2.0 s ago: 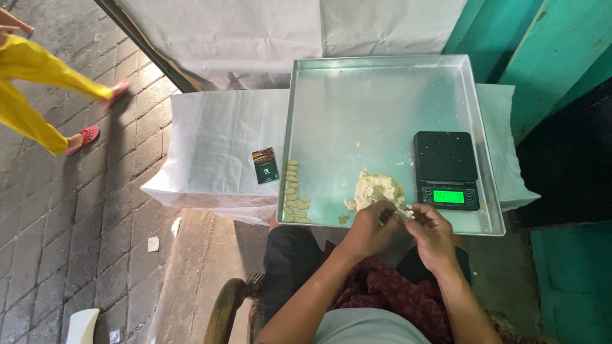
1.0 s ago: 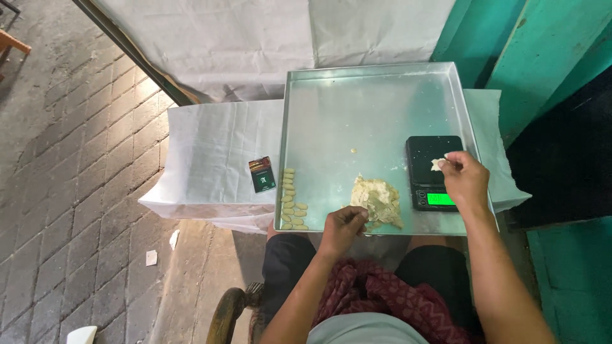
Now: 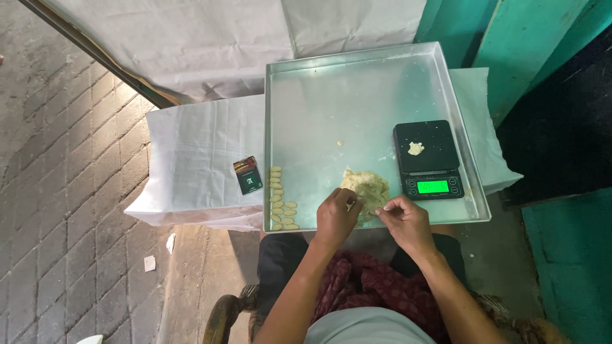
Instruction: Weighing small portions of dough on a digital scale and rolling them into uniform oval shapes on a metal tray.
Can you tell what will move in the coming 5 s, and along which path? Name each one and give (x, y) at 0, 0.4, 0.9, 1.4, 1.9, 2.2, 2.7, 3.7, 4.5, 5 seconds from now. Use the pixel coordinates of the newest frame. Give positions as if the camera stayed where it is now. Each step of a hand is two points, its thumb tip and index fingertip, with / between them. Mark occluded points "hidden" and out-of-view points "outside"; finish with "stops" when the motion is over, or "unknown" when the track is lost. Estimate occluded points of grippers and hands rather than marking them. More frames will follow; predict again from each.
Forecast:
small pale dough piece: (415, 148) (415, 148) (413, 149) (393, 183) (385, 199) (387, 204) (376, 210) (422, 144) stops
left hand: (358, 201)/(355, 201) (343, 217)/(335, 225) (338, 219)/(333, 215) (373, 204)/(366, 190) (386, 201)/(384, 195) (389, 204)/(387, 203) (364, 183)/(365, 177) (304, 210)/(303, 200) (306, 223)/(307, 215) (309, 225)/(310, 218)
right hand: (379, 213)/(384, 211) (378, 209)/(380, 206) (417, 149)/(416, 144) (397, 186)/(396, 175) (390, 204)/(392, 193) (386, 212)/(392, 203) (381, 210)/(374, 207) (375, 206)/(372, 201) (438, 137)/(437, 133) (423, 146)/(424, 143)

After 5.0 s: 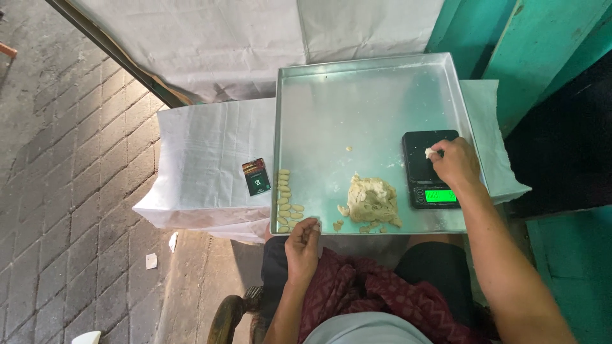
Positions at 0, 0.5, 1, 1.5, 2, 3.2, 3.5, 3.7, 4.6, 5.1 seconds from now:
small pale dough piece: (430, 153) (363, 220) hidden hidden hidden hidden hidden hidden hidden hidden
left hand: (316, 228)/(317, 221) (353, 224)/(365, 217) (357, 231)/(376, 234) (349, 231)/(357, 223) (349, 232)/(353, 214) (359, 231)/(359, 199) (359, 250)/(363, 204) (354, 250)/(355, 199) (366, 279)/(362, 211) (384, 310)/(376, 226)
right hand: (431, 154)/(433, 151) (371, 226)/(369, 222) (365, 237)/(352, 222) (355, 245)/(347, 226) (359, 244)/(349, 223) (376, 264)/(371, 215) (378, 247)/(373, 199) (379, 282)/(374, 226) (384, 291)/(380, 224) (412, 267)/(405, 188)

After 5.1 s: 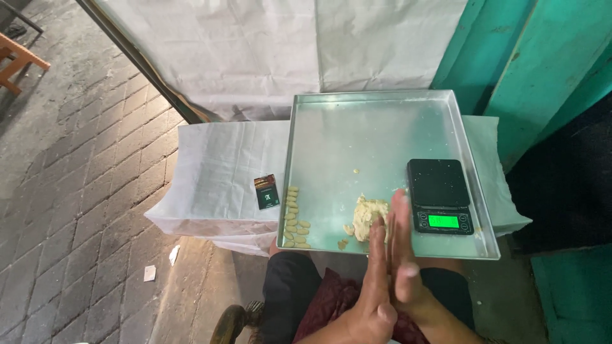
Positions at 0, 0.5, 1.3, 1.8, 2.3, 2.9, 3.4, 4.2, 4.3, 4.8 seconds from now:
small pale dough piece: hidden hidden hidden (367, 250) (370, 250) (338, 265) (312, 221) (304, 216) stops
left hand: (386, 305)/(381, 232) (370, 284)/(369, 211) (363, 220)/(369, 203) (351, 219)/(369, 226) (372, 249)/(366, 227) (337, 257)/(330, 236) (317, 257)/(321, 252) (323, 249)/(327, 245) (330, 246)/(332, 240) (362, 224)/(362, 212)
right hand: (413, 270)/(407, 202) (393, 273)/(390, 217) (375, 254)/(390, 200) (367, 276)/(360, 236) (366, 269)/(362, 242) (342, 262)/(339, 261) (316, 220)/(315, 219) (323, 222)/(322, 211) (344, 228)/(343, 220) (365, 233)/(371, 218)

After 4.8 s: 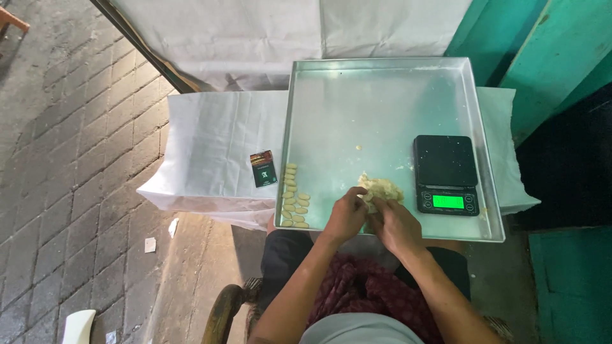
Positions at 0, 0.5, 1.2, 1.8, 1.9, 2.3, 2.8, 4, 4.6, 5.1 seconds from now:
small pale dough piece: hidden hidden (395, 212) (443, 169) (442, 168) (450, 166) (450, 166) (448, 170) (448, 173) (382, 223)
left hand: (364, 207)/(365, 194) (366, 205)/(363, 194) (365, 203)/(360, 195) (366, 206)/(361, 199) (362, 209)/(358, 201) (293, 238)/(293, 235) (292, 228)/(284, 216) (268, 231)/(269, 233) (306, 229)/(308, 230) (379, 220)/(386, 216)
right hand: (367, 217)/(373, 200) (368, 213)/(373, 206) (400, 213)/(397, 208) (440, 173)/(445, 170) (440, 170)/(448, 166) (524, 231)/(522, 229) (488, 251)/(480, 246) (448, 176)/(452, 174) (451, 176)/(452, 173) (382, 231)/(382, 216)

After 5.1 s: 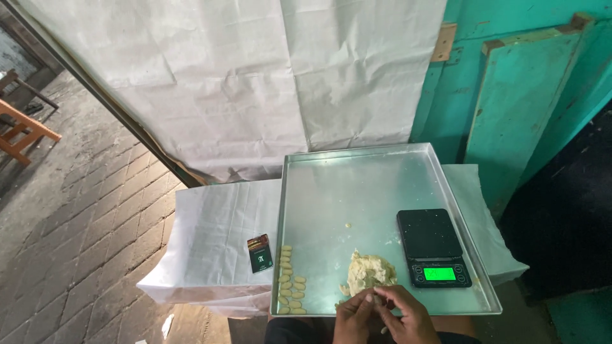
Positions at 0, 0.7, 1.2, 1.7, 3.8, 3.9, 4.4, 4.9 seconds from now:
right hand: (376, 307)/(374, 291) (378, 292)/(375, 270) (341, 296)/(347, 274) (333, 305)/(347, 270) (386, 301)/(383, 253) (388, 301)/(384, 252) outside/(356, 302) outside/(383, 268)

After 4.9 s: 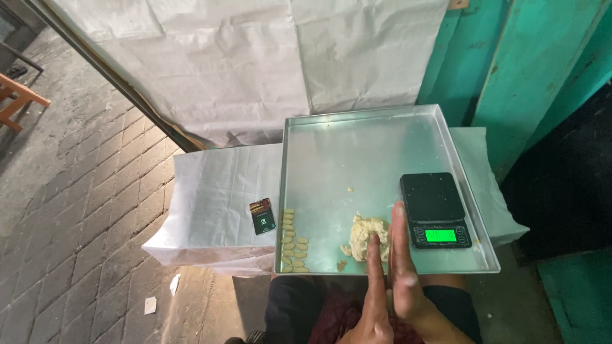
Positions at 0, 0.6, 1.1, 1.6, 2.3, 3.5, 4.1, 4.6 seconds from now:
small pale dough piece: hidden hidden hidden hidden (365, 283) (365, 282) (365, 280) (352, 278)
left hand: (361, 299)/(379, 241) (371, 285)/(358, 226) (380, 291)/(368, 237) (371, 283)/(379, 236) (351, 240)/(371, 249) (351, 254)/(358, 244) (364, 276)/(364, 266) (353, 276)/(358, 275)
right hand: (392, 295)/(393, 224) (364, 289)/(377, 254) (381, 290)/(372, 244) (390, 255)/(399, 212) (359, 300)/(350, 261) (360, 293)/(355, 268) (368, 286)/(365, 276) (360, 286)/(354, 274)

